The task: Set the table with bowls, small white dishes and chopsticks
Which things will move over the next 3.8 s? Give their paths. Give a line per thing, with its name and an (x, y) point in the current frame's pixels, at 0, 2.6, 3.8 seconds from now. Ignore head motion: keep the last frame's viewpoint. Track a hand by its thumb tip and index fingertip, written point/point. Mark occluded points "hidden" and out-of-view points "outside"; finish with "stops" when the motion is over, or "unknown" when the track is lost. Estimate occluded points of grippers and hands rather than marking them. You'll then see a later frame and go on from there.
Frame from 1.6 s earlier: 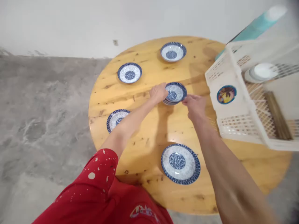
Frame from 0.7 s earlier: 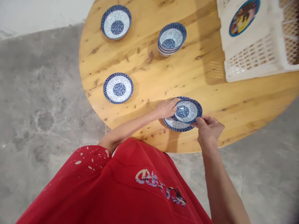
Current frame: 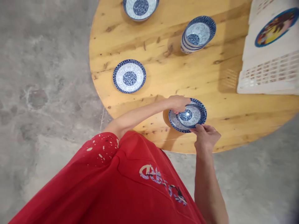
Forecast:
blue and white patterned bowl: (199, 32) (207, 23) (135, 77)
right hand: (196, 124)/(200, 126) (213, 33)/(215, 33) (140, 84)/(143, 82)

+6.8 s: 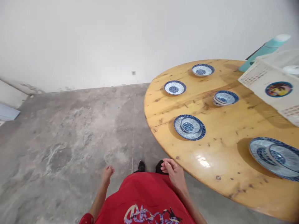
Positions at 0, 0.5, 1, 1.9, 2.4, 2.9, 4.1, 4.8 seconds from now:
blue and white patterned bowl: (226, 97) (226, 97) (226, 97) (226, 97) (229, 99) (232, 86) (179, 87) (179, 86)
left hand: (114, 164)/(113, 168) (143, 118)/(144, 119) (174, 104)/(173, 107) (220, 86)/(217, 88) (223, 89)/(223, 90) (218, 79)/(223, 80) (174, 82)/(178, 81) (172, 81)/(174, 83)
right hand: (164, 160)/(164, 162) (166, 130)/(163, 135) (196, 108)/(190, 113) (243, 136)/(238, 137) unknown

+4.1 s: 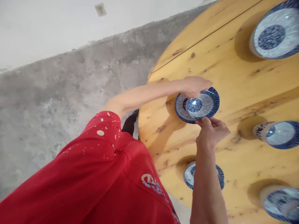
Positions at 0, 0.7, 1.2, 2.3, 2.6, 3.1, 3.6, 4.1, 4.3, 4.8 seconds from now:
blue and white patterned bowl: (201, 105) (201, 105) (195, 100) stops
left hand: (194, 96)/(203, 95) (190, 98)/(194, 103) (195, 80)/(198, 81) (132, 130)/(134, 131) (118, 129)/(120, 129) (104, 95)/(107, 96) (104, 62)/(108, 66) (144, 52)/(144, 57) (161, 43)/(160, 50) (209, 55)/(202, 60)
right hand: (203, 119)/(207, 119) (203, 120)/(208, 120) (210, 133)/(207, 134) (157, 160)/(157, 156) (151, 158)/(152, 153) (141, 130)/(144, 129) (125, 90)/(130, 96) (153, 71)/(149, 80) (169, 71)/(163, 78) (197, 92)/(185, 95)

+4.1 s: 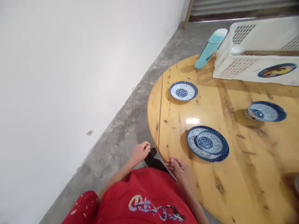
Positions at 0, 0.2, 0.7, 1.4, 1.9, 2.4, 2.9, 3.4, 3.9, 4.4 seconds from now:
blue and white patterned bowl: (266, 111) (266, 111) (266, 111) (266, 111) (270, 113) (224, 89) (188, 89) (186, 89) (186, 89) (184, 86)
left hand: (149, 147)/(151, 148) (154, 136)/(155, 138) (183, 124)/(182, 126) (250, 99)/(245, 102) (256, 104)/(254, 107) (212, 81)/(210, 86) (181, 83)/(181, 87) (178, 85)/(182, 87) (182, 82)/(182, 83) (167, 77)/(167, 81)
right hand: (170, 158)/(170, 160) (178, 149)/(175, 151) (211, 149)/(202, 149) (275, 121)/(275, 123) (268, 118)/(268, 118) (226, 95)/(222, 96) (191, 93)/(190, 93) (190, 94)/(189, 94) (192, 93)/(190, 96) (193, 94)/(193, 99)

